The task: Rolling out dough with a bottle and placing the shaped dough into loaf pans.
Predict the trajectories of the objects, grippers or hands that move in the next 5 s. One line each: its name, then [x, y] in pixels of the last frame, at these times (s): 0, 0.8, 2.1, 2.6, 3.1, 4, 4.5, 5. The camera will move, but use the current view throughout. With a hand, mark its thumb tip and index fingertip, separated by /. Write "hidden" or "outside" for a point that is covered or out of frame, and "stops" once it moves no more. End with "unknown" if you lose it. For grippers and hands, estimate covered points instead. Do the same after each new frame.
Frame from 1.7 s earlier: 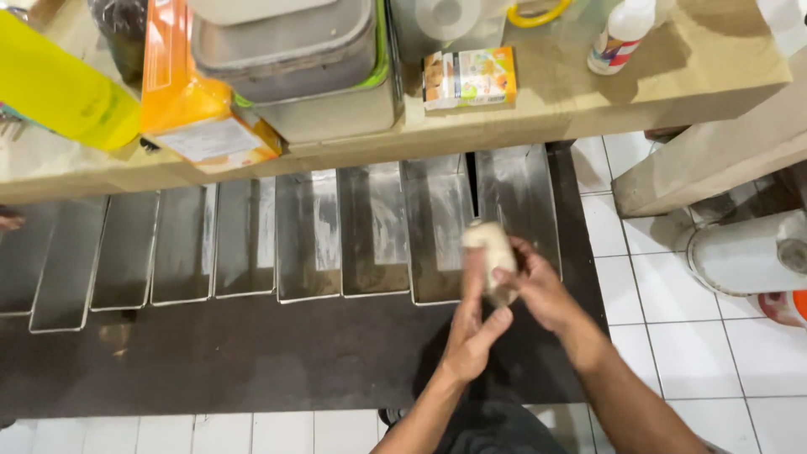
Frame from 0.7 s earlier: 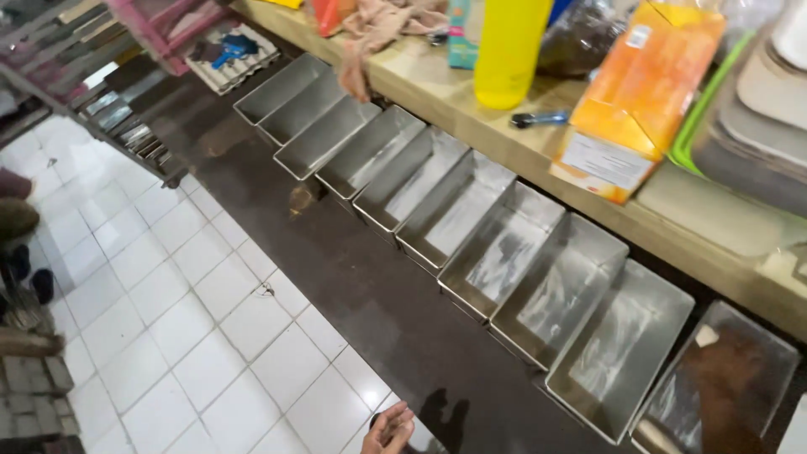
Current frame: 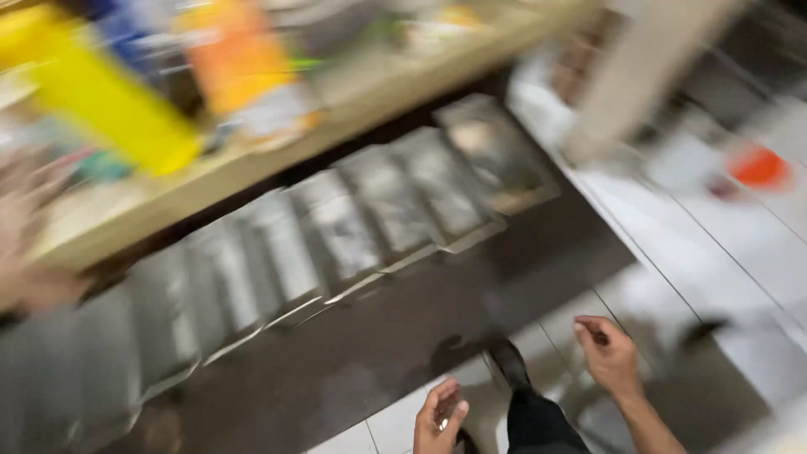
left hand: [466, 403]/[455, 383] outside outside outside outside outside outside outside
right hand: [581, 327]/[581, 321] outside outside outside outside outside outside outside

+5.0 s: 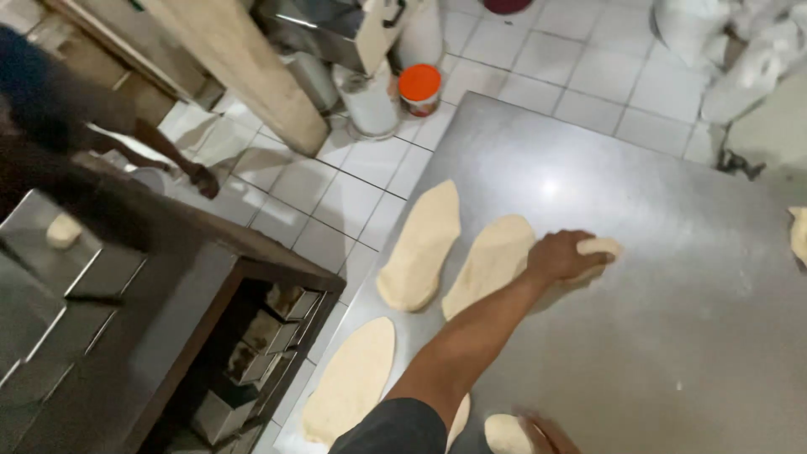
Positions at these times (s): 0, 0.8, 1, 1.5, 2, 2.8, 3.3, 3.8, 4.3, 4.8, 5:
piece of dough: [507, 435] [250, 383] [184, 370] [18, 268] [132, 253] [85, 252] stops
piece of dough: [595, 250] outside outside outside [33, 443] [39, 240] [72, 240] stops
piece of dough: [460, 416] [460, 416] [460, 416] [460, 416] [460, 416] [460, 416] [460, 416] [460, 416] [460, 416] [460, 416] [425, 405]
left hand: [609, 264]/[590, 243] outside outside outside outside/[20, 428] outside outside [117, 419]/[126, 415] outside outside outside
right hand: [529, 432]/[535, 413] [365, 383]/[362, 346] [194, 358]/[213, 314] [43, 265]/[21, 259] [141, 248]/[124, 253] [20, 252]/[34, 233] [0, 250]/outside [55, 249]/[53, 239] [207, 445]/[214, 431] outside outside

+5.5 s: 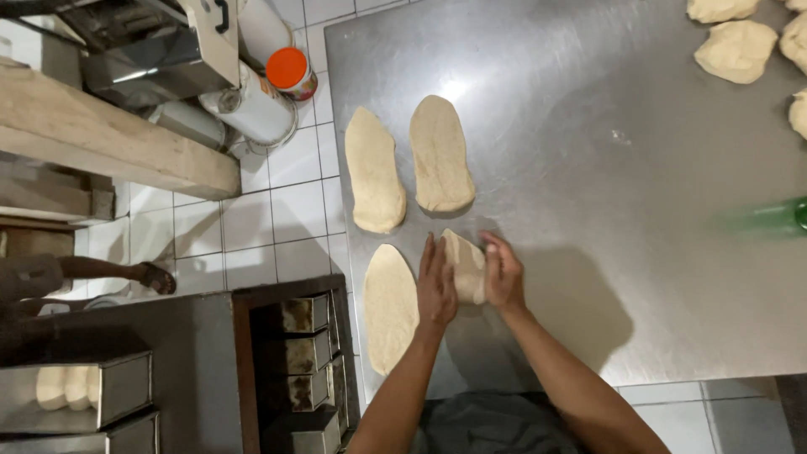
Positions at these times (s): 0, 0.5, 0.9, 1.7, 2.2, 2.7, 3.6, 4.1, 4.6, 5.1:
piece of dough: [465, 269] [457, 250] [455, 230] [459, 264] [462, 255] [462, 255] [454, 260] [335, 340] [200, 429] outside
piece of dough: [440, 154] [440, 154] [440, 154] [440, 154] [438, 132] [430, 115] [437, 94] [391, 356] outside outside
left hand: [454, 274]/[441, 249] [430, 234]/[437, 230] [438, 213]/[435, 211] [459, 257]/[442, 217] [454, 166]/[431, 138] [417, 119]/[413, 110] [447, 96]/[437, 84] [359, 348]/[387, 326] outside outside
right hand: [488, 254]/[481, 242] [481, 220]/[476, 213] [476, 205]/[477, 205] [466, 244]/[460, 227] [446, 176]/[443, 149] [446, 121]/[445, 107] [476, 264]/[467, 240] unknown

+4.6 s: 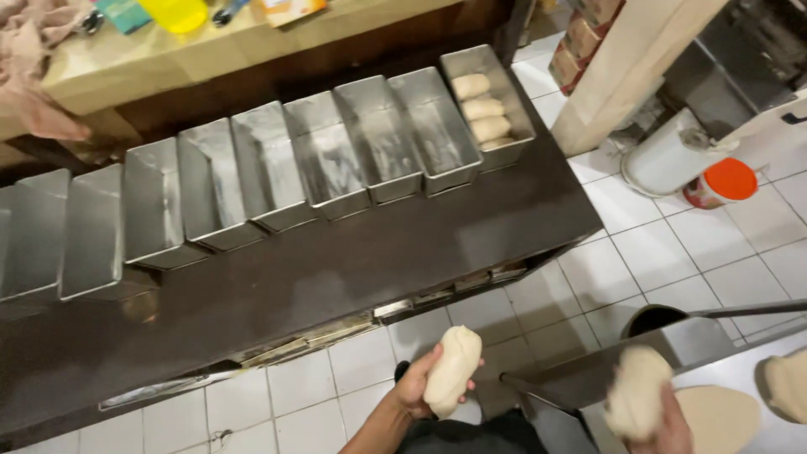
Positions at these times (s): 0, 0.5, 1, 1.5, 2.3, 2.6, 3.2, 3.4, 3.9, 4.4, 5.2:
piece of dough: [550, 271] [444, 162] [435, 174] [439, 180] [446, 171] [446, 171] [446, 171] [446, 171] [446, 171] hidden hidden
piece of dough: [453, 370] [324, 374] [349, 320] [375, 209] [408, 109] [409, 114] [421, 113] stops
left hand: [438, 344]/[473, 346] [297, 363]/[328, 340] [316, 329]/[333, 300] [358, 208]/[368, 202] [357, 256]/[345, 247] [365, 307]/[356, 307] [378, 302]/[368, 302] [387, 310]/[374, 309] [417, 298]/[408, 270] outside/[597, 426] [734, 416]/[742, 396]

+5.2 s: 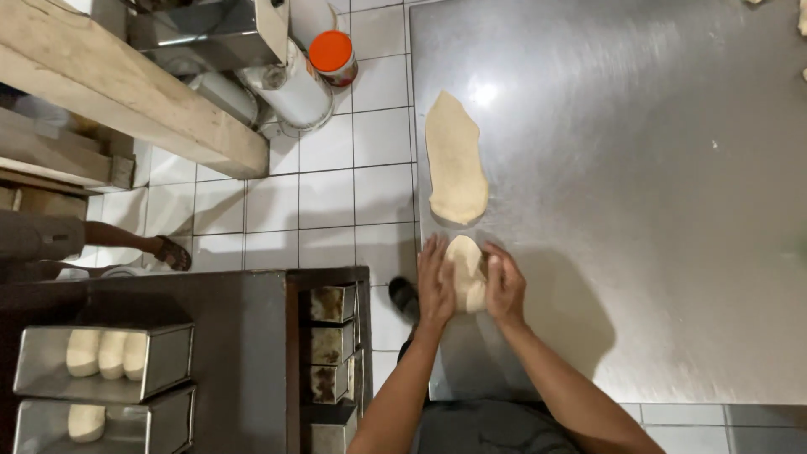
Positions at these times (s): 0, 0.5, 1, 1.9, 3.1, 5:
piece of dough: [467, 274] [462, 255] [462, 241] [468, 273] [462, 246] hidden
piece of dough: [455, 159] [455, 159] [455, 159] [455, 159] [454, 117] outside
left hand: [455, 272]/[446, 248] [446, 238]/[449, 229] [442, 218]/[444, 221] [468, 267]/[458, 226] [431, 80]/[436, 78] outside
right hand: [492, 266]/[488, 253] [482, 233]/[480, 223] [487, 214]/[488, 218] [476, 249]/[471, 226] [466, 75]/[462, 75] unknown

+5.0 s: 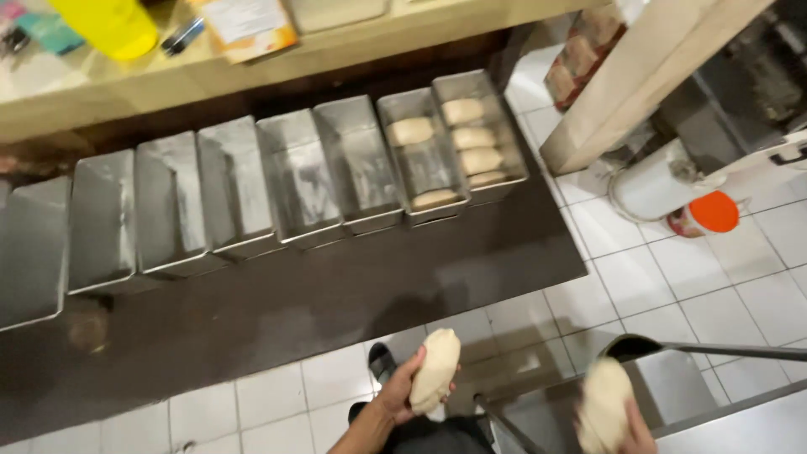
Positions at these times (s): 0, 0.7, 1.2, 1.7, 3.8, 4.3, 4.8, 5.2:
piece of dough: hidden [417, 175] [415, 178] [436, 184] hidden hidden hidden hidden
piece of dough: [435, 371] [286, 378] [348, 317] [422, 161] hidden hidden hidden hidden
left hand: [421, 345]/[452, 351] [257, 373]/[285, 349] [329, 310]/[341, 296] [415, 220]/[396, 189] unknown

